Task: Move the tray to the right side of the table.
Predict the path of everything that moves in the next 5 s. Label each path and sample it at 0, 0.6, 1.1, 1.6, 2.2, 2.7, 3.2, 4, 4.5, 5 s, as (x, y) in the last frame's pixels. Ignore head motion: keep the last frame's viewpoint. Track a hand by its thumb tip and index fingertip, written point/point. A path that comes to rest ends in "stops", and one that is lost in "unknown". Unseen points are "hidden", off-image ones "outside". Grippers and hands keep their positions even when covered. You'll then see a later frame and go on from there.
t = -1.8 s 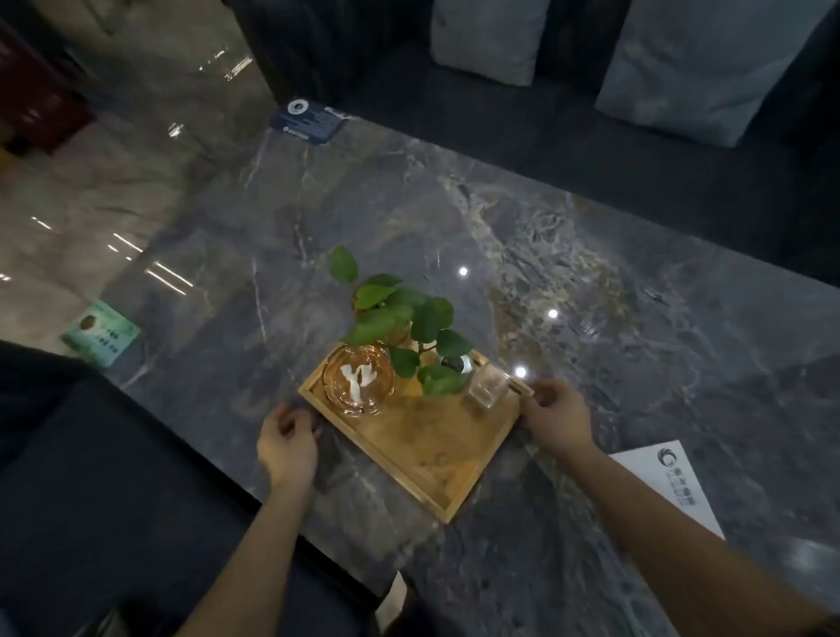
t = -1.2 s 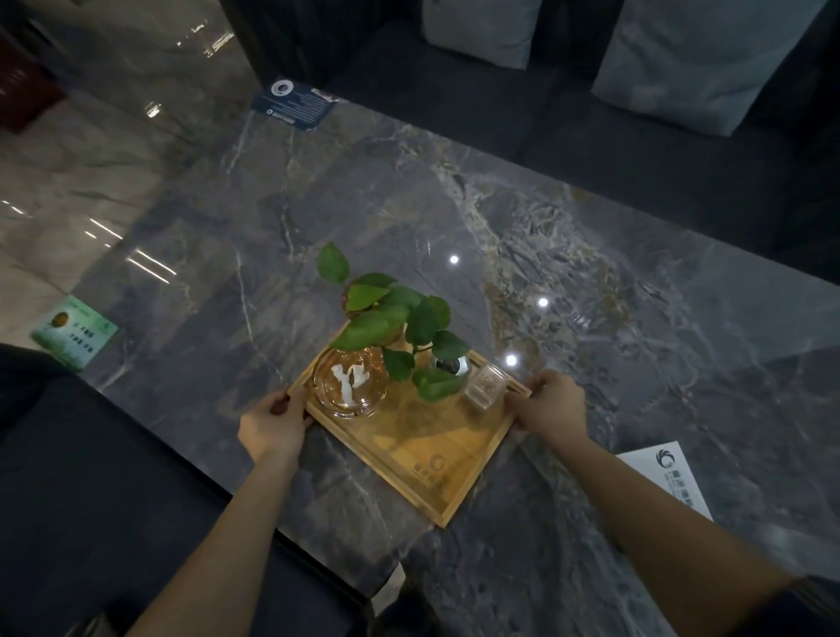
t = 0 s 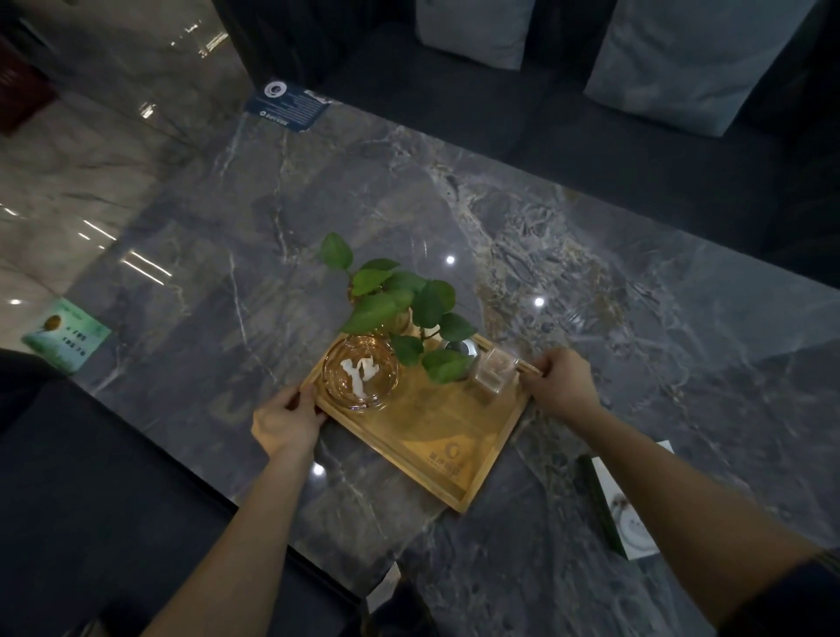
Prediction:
wooden tray with plant and glassware: (424, 399) (470, 378) (507, 361) (533, 352) (574, 338) (622, 333) (673, 343) (759, 388) (781, 413) (779, 422)
left hand: (307, 383)/(305, 380) (356, 363)/(354, 358) (396, 343)/(401, 339) (422, 329)/(425, 327) (464, 310)/(466, 310) (512, 295)/(505, 292) (561, 298)/(561, 290) (653, 351)/(646, 331) (753, 478)/(725, 438) (769, 512)/(734, 465)
right hand: (530, 374)/(534, 380) (573, 351)/(560, 346) (614, 344)/(606, 333) (644, 342)/(635, 328) (690, 330)/(682, 320) (744, 335)/(739, 326) (801, 361)/(791, 350) outside outside outside

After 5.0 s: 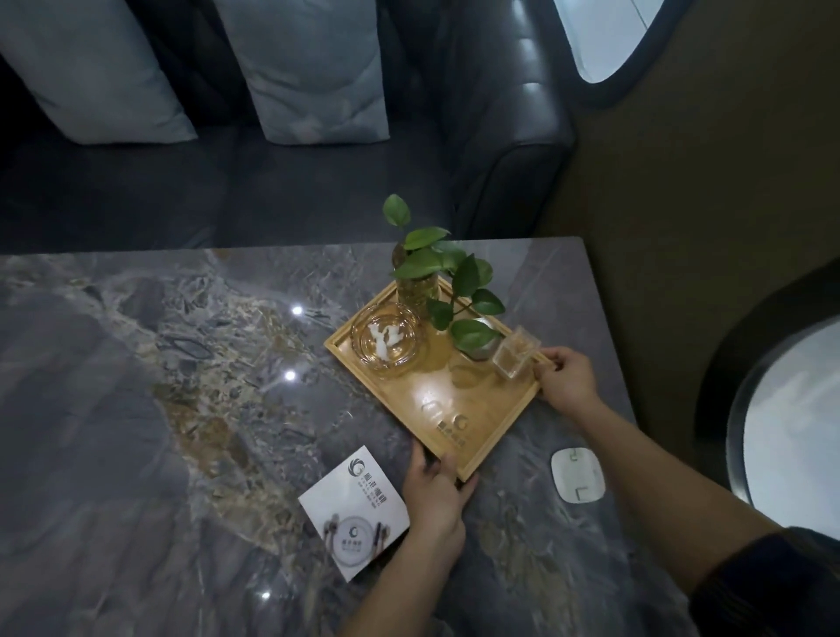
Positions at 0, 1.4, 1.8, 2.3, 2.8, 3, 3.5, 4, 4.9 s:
wooden tray with plant and glassware: (441, 370) (493, 363) (494, 362) (524, 355) (551, 353) (556, 353) (564, 355) stops
left hand: (451, 453)/(427, 425) (433, 423)/(429, 402) (439, 425)/(434, 400) (476, 417)/(478, 391) (501, 413)/(502, 387) (502, 414)/(514, 389) (512, 420)/(513, 395) (516, 418)/(515, 394) (522, 418)/(517, 402)
right hand: (539, 365)/(533, 359) (563, 422)/(568, 421) (560, 415)/(569, 422) (598, 411)/(599, 418) (631, 419)/(623, 423) (629, 435)/(623, 419) (561, 458)/(555, 430) (553, 441)/(547, 436) (553, 441)/(549, 439)

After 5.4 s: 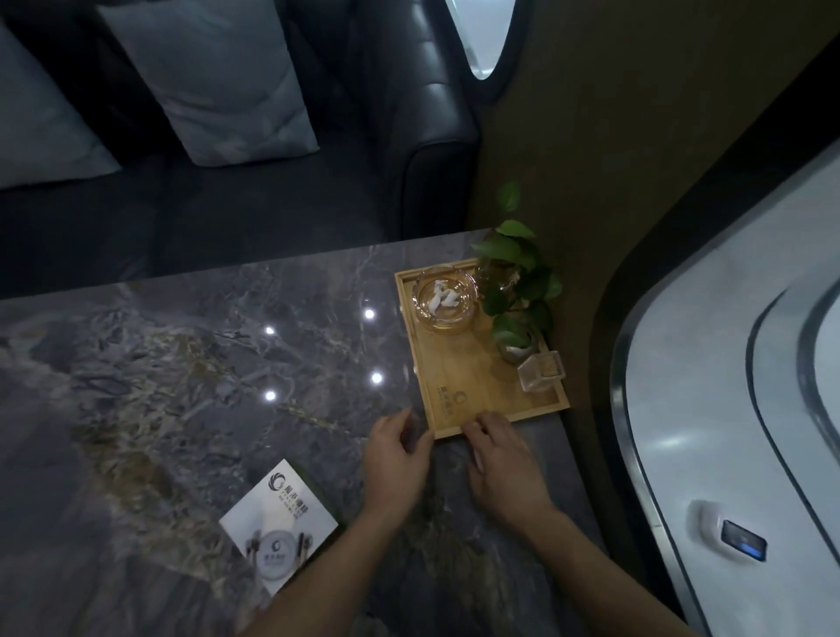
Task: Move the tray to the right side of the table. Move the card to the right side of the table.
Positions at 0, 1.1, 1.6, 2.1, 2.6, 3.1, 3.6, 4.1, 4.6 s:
white printed card box: (278, 525) (278, 525) (275, 526) (278, 525) (266, 587) (329, 602) (414, 581) (501, 561) (540, 541)
left hand: (433, 428)/(420, 410) (266, 597)/(216, 509) (281, 588)/(220, 497) (273, 596)/(235, 506) outside/(206, 571) outside/(254, 570) (380, 632)/(360, 584) (471, 588)/(454, 548) (523, 566)/(507, 530)
right hand: (468, 458)/(464, 424) (287, 583)/(304, 490) (274, 577)/(295, 495) (286, 578)/(299, 504) (283, 613)/(294, 556) (363, 635)/(366, 602) (454, 618)/(454, 583) (538, 604)/(542, 561) (562, 608)/(563, 551)

